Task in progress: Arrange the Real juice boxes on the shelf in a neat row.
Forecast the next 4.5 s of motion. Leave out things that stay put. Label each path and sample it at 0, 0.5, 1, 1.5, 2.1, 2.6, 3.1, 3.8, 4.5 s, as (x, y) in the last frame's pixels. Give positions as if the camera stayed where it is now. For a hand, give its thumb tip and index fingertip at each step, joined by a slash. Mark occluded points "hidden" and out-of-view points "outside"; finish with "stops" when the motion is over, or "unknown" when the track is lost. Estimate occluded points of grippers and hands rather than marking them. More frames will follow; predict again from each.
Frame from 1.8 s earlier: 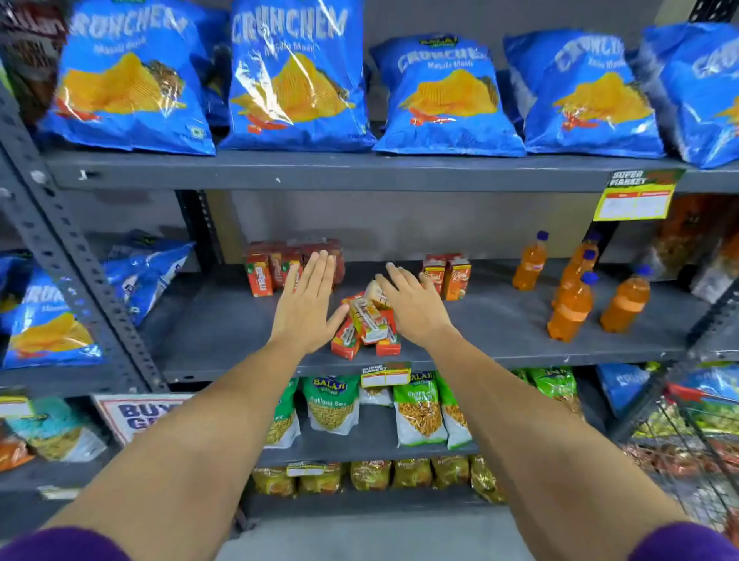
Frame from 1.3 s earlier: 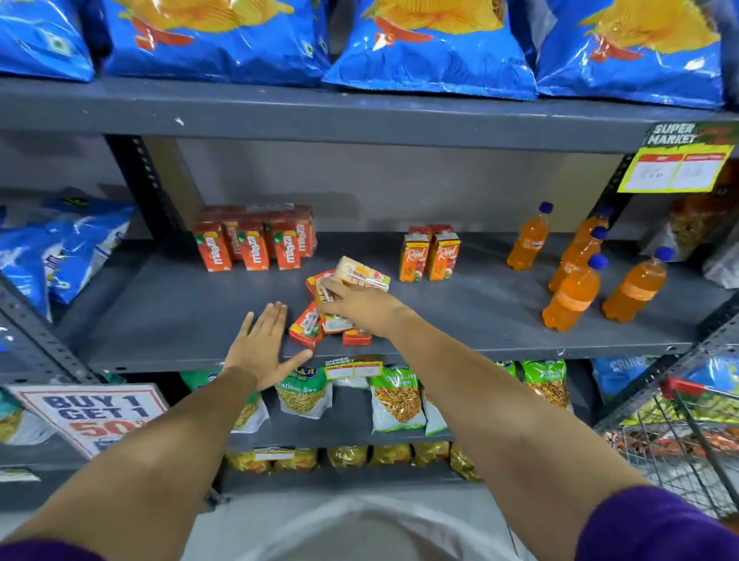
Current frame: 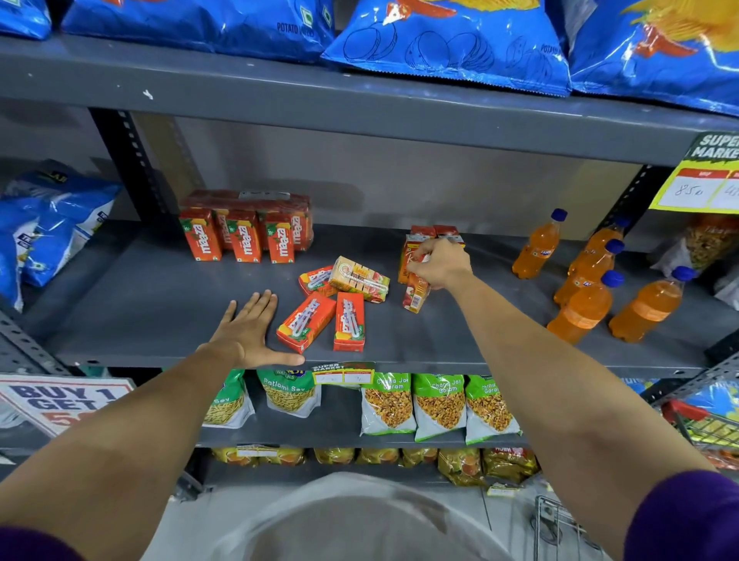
orange Real juice box: (417, 289) (414, 280) (406, 302) (411, 290) (417, 279) stops
orange Real juice box: (359, 280) (359, 280) (359, 280) (359, 280) (355, 278) (348, 277) (403, 306) (450, 278) (449, 279)
right hand: (406, 265)/(416, 256) (418, 277)/(411, 252) (383, 270)/(380, 255) (412, 283)/(414, 257) (379, 292)/(377, 269) (364, 293)/(369, 267) (432, 301)/(401, 291) (455, 277)/(442, 250) (448, 272)/(453, 249)

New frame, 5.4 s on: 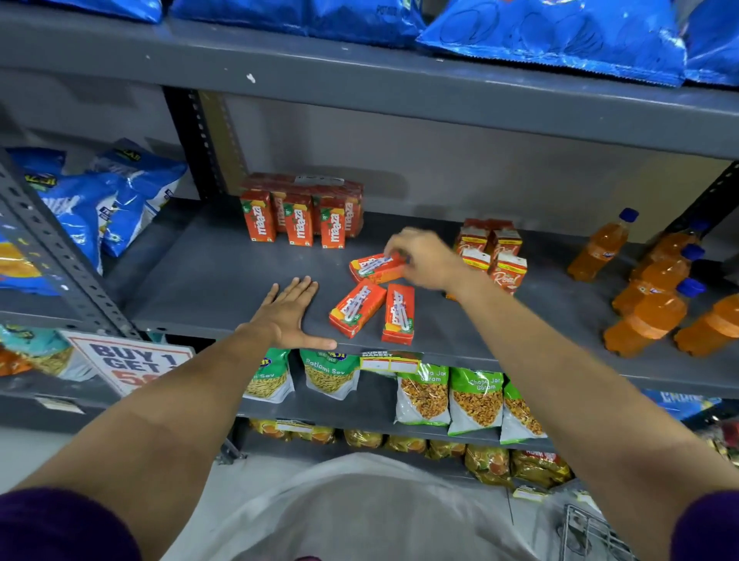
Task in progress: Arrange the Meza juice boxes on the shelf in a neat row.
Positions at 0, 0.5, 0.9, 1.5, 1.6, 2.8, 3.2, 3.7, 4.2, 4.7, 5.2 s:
red Maaza juice box: (357, 308) (308, 277) (245, 233) (242, 243) (245, 244) (247, 238) stops
red Maaza juice box: (378, 267) (378, 267) (378, 267) (378, 267) (378, 267) (290, 247) (279, 239) (286, 240) (284, 245) (290, 239) (291, 241)
left hand: (336, 345)/(316, 279) (249, 309)/(233, 261) (230, 305)/(218, 256) (227, 303)/(216, 255) (227, 304)/(217, 255) (256, 306)/(250, 267) (256, 306)/(249, 267) (256, 306)/(249, 267) (256, 306)/(249, 266) (262, 306)/(259, 270) (289, 307)/(289, 275)
right hand: (404, 272)/(388, 256) (297, 285)/(310, 265) (228, 234)/(258, 234) (224, 218)/(234, 212) (226, 224)/(240, 205) (284, 233)/(308, 224) (288, 234)/(286, 215) (288, 234)/(273, 215) (274, 235)/(278, 207) (290, 234)/(292, 205) (376, 315)/(412, 305)

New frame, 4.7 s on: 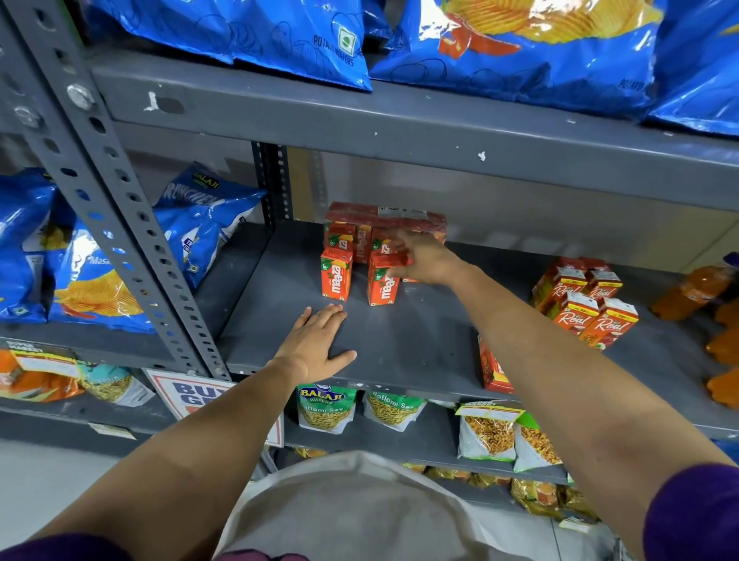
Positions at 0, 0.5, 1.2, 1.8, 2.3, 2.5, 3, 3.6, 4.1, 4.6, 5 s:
red Maaza juice box: (336, 274) (336, 274) (336, 274) (336, 274) (336, 274) (336, 274) (336, 274) (335, 273) (353, 284) (353, 314) (353, 340)
red Maaza juice box: (385, 278) (384, 279) (384, 279) (384, 279) (384, 279) (384, 279) (384, 279) (384, 279) (383, 284) (385, 318) (388, 345)
red Maaza juice box: (493, 365) (509, 362) (447, 293) (439, 285) (431, 287) (432, 285) (432, 280) (429, 279) (414, 284) (418, 321) (425, 349)
left hand: (358, 348)/(349, 308) (385, 349)/(379, 313) (386, 350)/(379, 314) (386, 349)/(380, 315) (385, 349)/(379, 315) (386, 349)/(379, 315) (384, 351)/(379, 322) (350, 290)/(326, 265) (373, 304)/(362, 295) (374, 341)/(363, 327) (376, 371)/(367, 352)
right hand: (392, 275)/(390, 243) (486, 364)/(513, 350) (449, 292)/(436, 288) (437, 279)/(424, 252) (414, 274)/(412, 267) (420, 279)/(421, 271) (431, 280)/(429, 258) (425, 284)/(429, 267) (401, 298)/(403, 276) (392, 341)/(395, 321) (394, 369)/(399, 350)

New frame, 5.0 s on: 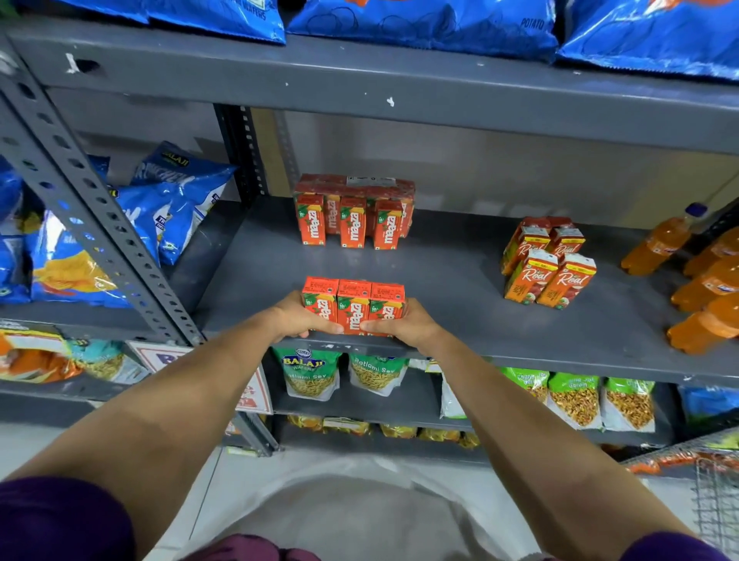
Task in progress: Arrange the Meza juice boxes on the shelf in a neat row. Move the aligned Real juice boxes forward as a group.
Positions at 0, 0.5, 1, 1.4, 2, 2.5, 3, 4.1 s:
orange Real juice box: (531, 276) (531, 276) (531, 276) (531, 276) (537, 275) (541, 301) (557, 324) (563, 332)
orange Real juice box: (567, 281) (567, 281) (567, 281) (567, 281) (570, 280) (573, 302) (591, 324) (598, 333)
left hand: (344, 332)/(336, 315) (344, 340)/(338, 322) (328, 352)/(307, 323) (428, 397)/(403, 397) (539, 300)/(512, 269) (552, 330)/(526, 306) (573, 355)/(543, 329) (580, 369)/(531, 331)
right hand: (360, 329)/(366, 312) (360, 335)/(369, 316) (377, 353)/(387, 310) (516, 342)/(504, 338) (553, 298)/(563, 286) (555, 329)/(550, 310) (563, 352)/(565, 332) (571, 363)/(571, 332)

